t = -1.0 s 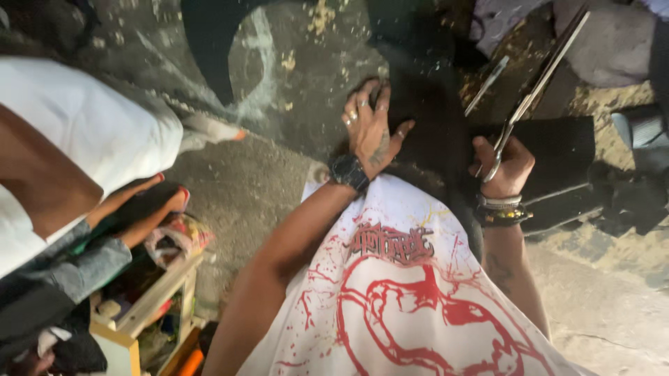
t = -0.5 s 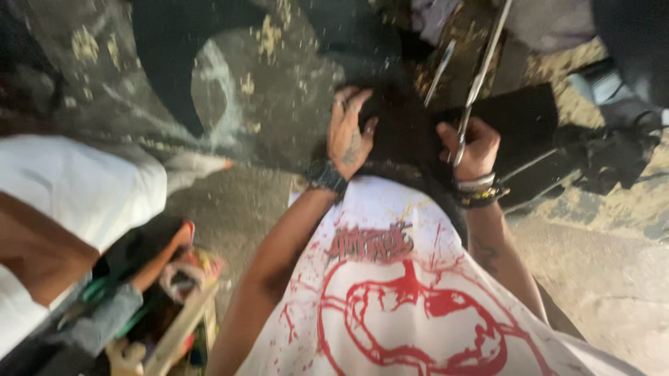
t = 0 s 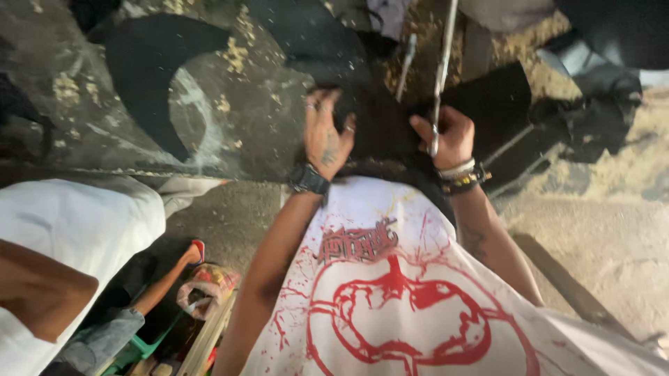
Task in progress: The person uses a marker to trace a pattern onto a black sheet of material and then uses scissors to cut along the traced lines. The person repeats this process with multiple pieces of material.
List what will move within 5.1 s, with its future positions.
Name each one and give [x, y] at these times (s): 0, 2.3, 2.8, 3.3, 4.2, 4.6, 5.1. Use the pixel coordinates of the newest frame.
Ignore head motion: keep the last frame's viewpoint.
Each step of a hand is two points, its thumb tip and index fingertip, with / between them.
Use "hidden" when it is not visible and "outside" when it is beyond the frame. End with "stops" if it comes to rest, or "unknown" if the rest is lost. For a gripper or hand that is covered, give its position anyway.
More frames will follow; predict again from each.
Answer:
large metal scissors: [441, 78] [453, 63] [444, 81] [442, 82] [533, 104] [586, 150] [556, 142]
large black sheet of material: [374, 115] [332, 122] [331, 123] [330, 124] [352, 135] [409, 138] [445, 127]
left hand: [349, 114]/[336, 86] [203, 33]/[191, 24] unknown
right hand: [413, 119]/[426, 130] [423, 109]/[432, 113] [417, 118]/[427, 126] [415, 120]/[425, 124] [494, 114]/[499, 124] [563, 137]/[555, 146] [521, 137]/[516, 147]

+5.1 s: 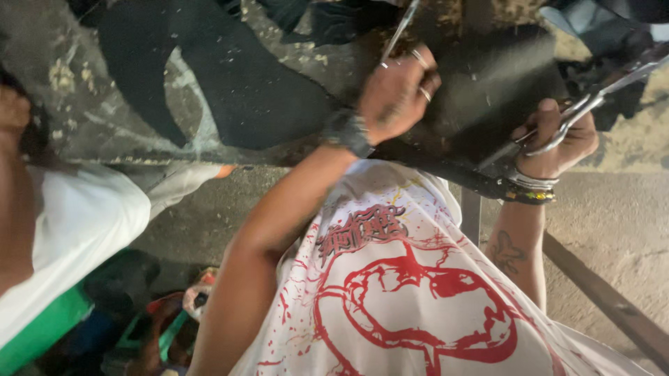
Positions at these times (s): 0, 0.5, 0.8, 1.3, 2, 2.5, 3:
large metal scissors: [591, 101] [441, 72] [406, 105] [394, 120] [396, 132] [373, 145] [355, 115]
large black sheet of material: [460, 104] [350, 55] [339, 59] [329, 80] [333, 90] [324, 54] [314, 42]
left hand: [430, 76]/[424, 66] [206, 82]/[212, 80] [219, 59]/[229, 74] [206, 40]/[188, 37] [256, 75]/[250, 61] [175, 31]/[194, 23] [213, 56]/[204, 24]
right hand: [550, 100]/[544, 112] [419, 129]/[427, 127] [407, 158]/[417, 155] [414, 167]/[416, 166] [428, 178]/[425, 174] [427, 191]/[410, 182] [398, 179]/[372, 157]

